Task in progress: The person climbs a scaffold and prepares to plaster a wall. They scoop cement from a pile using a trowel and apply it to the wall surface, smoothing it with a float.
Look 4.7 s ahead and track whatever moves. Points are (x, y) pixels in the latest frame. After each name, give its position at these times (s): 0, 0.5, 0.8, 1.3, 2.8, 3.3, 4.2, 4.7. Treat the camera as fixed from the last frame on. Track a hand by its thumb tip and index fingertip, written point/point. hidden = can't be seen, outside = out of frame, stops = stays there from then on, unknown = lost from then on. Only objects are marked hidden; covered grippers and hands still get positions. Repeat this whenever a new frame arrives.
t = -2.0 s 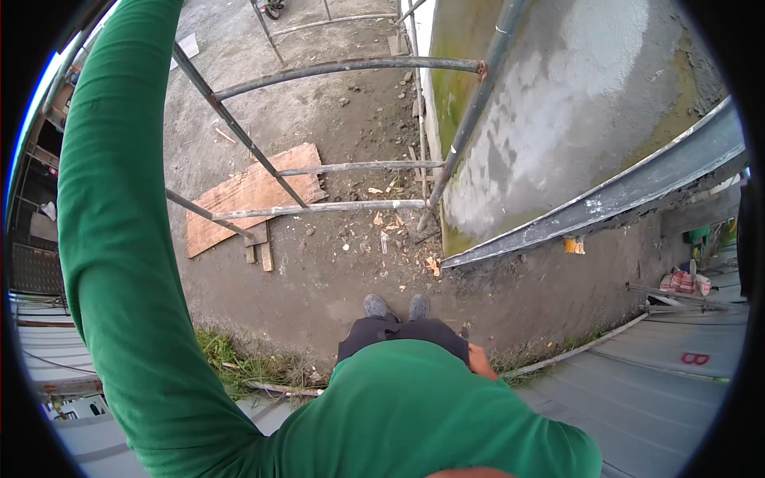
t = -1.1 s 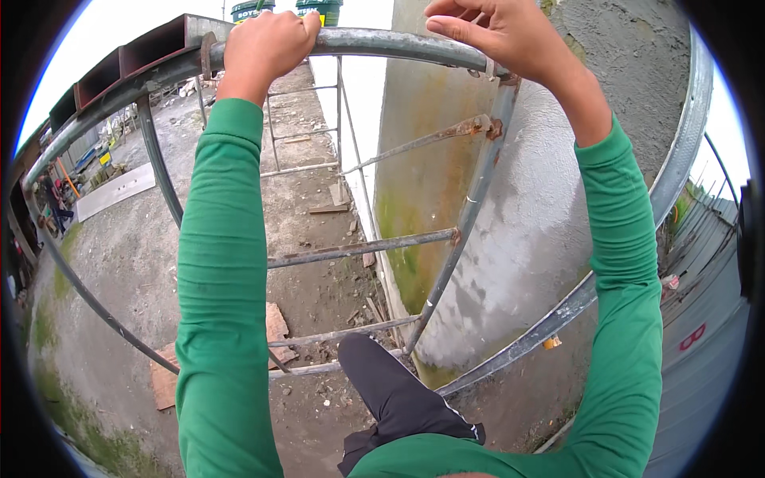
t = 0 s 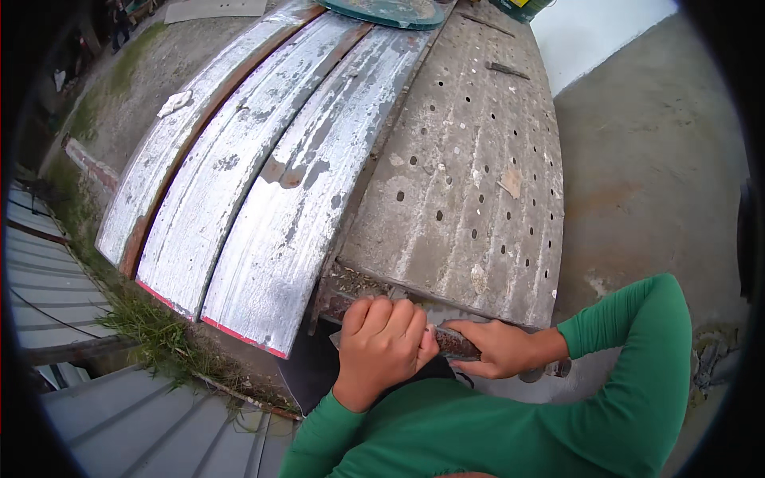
left hand: (425, 326)/(412, 322) (418, 350)/(405, 336) (417, 349)/(407, 336) (405, 342)/(389, 342) (366, 135)/(343, 59) (357, 144)/(347, 65) (346, 159)/(335, 78) (336, 152)/(330, 71)
right hand: (456, 368)/(443, 324) (453, 389)/(434, 354) (446, 384)/(429, 346) (431, 384)/(414, 349) (436, 387)/(421, 349) (434, 391)/(426, 353) unknown

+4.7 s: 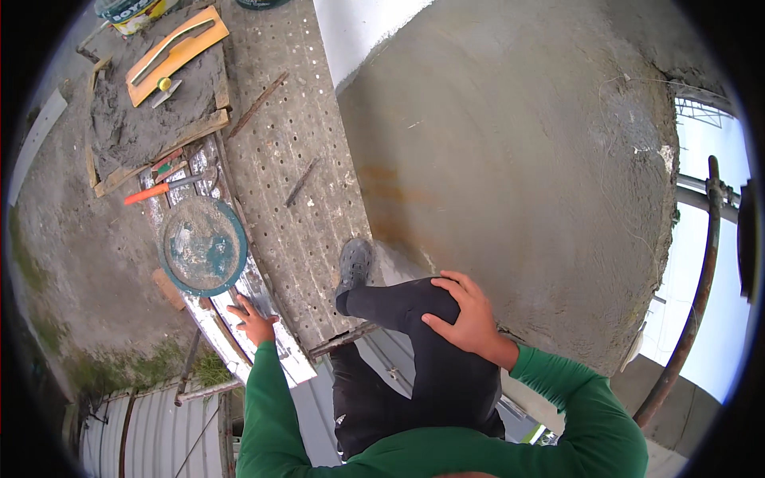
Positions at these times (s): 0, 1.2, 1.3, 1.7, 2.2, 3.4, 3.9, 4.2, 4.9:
short dark metal chisel: (301, 182) (301, 182) (303, 176) (295, 173) (185, 191) hidden hidden hidden hidden
left hand: (275, 320)/(237, 296) (285, 216)/(275, 217) (300, 190)/(287, 185) (295, 182)/(288, 177) (184, 182)/(185, 192) (280, 208)/(296, 212) (281, 168)/(276, 173) (296, 192)/(283, 183) (275, 175)/(268, 177)
right hand: (430, 317)/(439, 282) (441, 196)/(446, 187) (445, 200)/(449, 191) (452, 205)/(455, 197) (459, 206)/(461, 198) (430, 221)/(436, 202) (403, 198)/(406, 177) (383, 147)/(381, 143) unknown

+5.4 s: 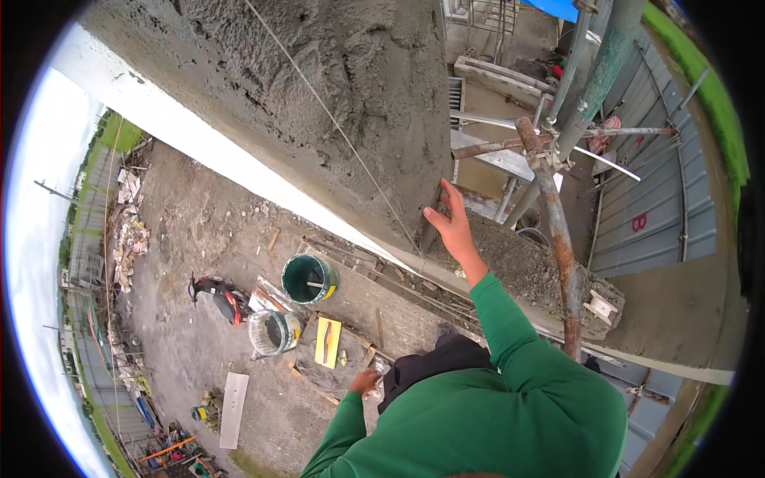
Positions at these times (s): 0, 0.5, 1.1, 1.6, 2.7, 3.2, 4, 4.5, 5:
left hand: (379, 374)/(379, 375) (359, 368)/(361, 367) (355, 384)/(356, 381) (356, 376)/(357, 372) (367, 391)/(370, 388) (351, 332)/(355, 331) (359, 334)/(364, 332) (401, 392)/(410, 387) (424, 419)/(438, 414)
right hand: (424, 211)/(441, 181) (423, 161)/(445, 127) (419, 160)/(444, 126) (462, 172)/(448, 169) (441, 198)/(433, 198) outside unknown

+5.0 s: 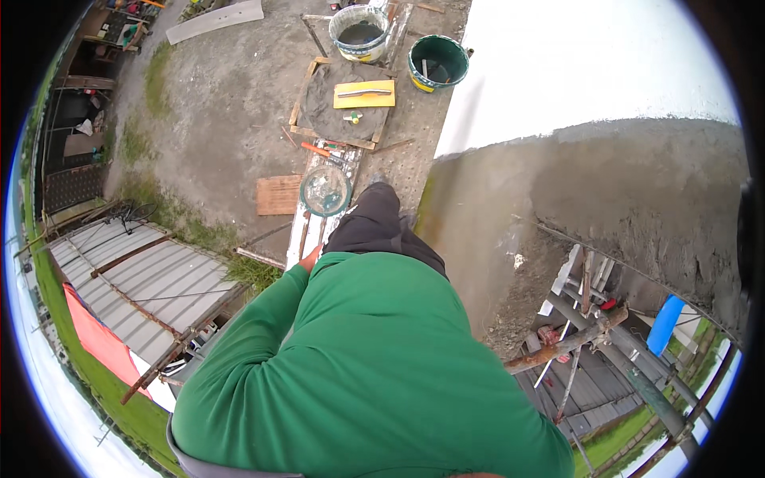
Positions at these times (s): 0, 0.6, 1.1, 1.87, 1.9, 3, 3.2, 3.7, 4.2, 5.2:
trowel with green handle: (353, 118) (353, 118) (353, 118) (352, 116) (352, 117) (350, 138) (352, 133) (346, 136) stops
orange plastering float with metal handle: (365, 94) (365, 94) (365, 94) (365, 94) (365, 94) (365, 94) (365, 94) (365, 94) (367, 93) (380, 87)
left hand: (329, 239)/(334, 249) (350, 202)/(348, 209) (352, 183)/(355, 184) (360, 121)/(361, 133) (359, 122)/(361, 133) (360, 150)/(347, 154) (362, 149)/(347, 147) (366, 125)/(360, 127) (360, 90)/(362, 95) (386, 81)/(386, 87)
right hand: (439, 306)/(441, 311) (479, 233)/(483, 241) (434, 187)/(451, 182) (422, 168)/(435, 151) (422, 166)/(435, 150) (423, 163)/(434, 150) (422, 165)/(436, 152) (421, 117)/(425, 116) (439, 83)/(449, 80) (436, 96)/(445, 90)

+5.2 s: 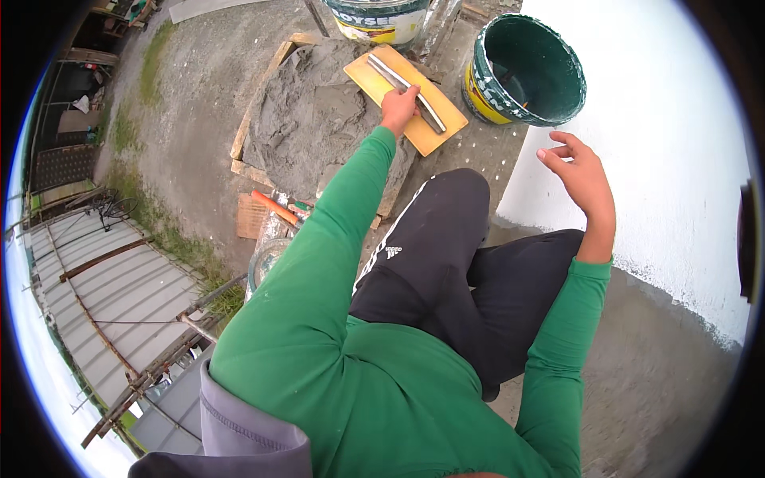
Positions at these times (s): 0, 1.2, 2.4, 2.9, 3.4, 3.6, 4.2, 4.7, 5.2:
blue sponge: hidden hidden hidden outside (335, 18) (305, 43) (316, 95) (307, 71) hidden
left hand: (419, 87)/(416, 98) (323, 165)/(307, 174) (389, 19)/(384, 23) (398, 13)/(399, 16) outside (320, 40)/(317, 33) (334, 95)/(326, 97) (321, 68)/(306, 70) outside
right hand: (543, 151)/(555, 137) (503, 98)/(517, 78) (484, 102)/(492, 90) (484, 101)/(491, 92) (490, 98)/(499, 91) stops

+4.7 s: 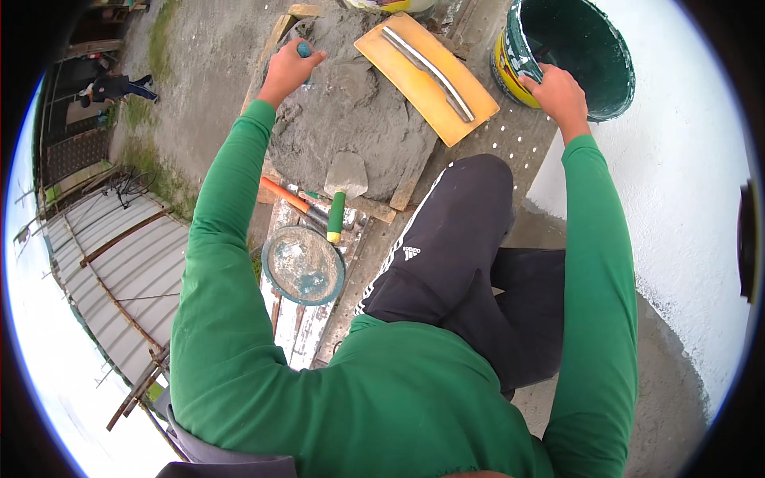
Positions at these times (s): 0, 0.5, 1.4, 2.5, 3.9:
trowel with green handle: (342, 189) (342, 189) (341, 206) (334, 147) (303, 114)
orange plastering float with metal handle: (427, 78) (427, 78) (423, 72) (409, 149) (505, 79)
left hand: (320, 47)/(304, 50) outside (347, 205)/(359, 214) (339, 180)/(324, 187) (306, 147)/(295, 148)
right hand: (523, 77)/(535, 69) (524, 78)/(534, 68) (439, 86)/(444, 60) (409, 134)/(392, 130) (525, 82)/(519, 72)

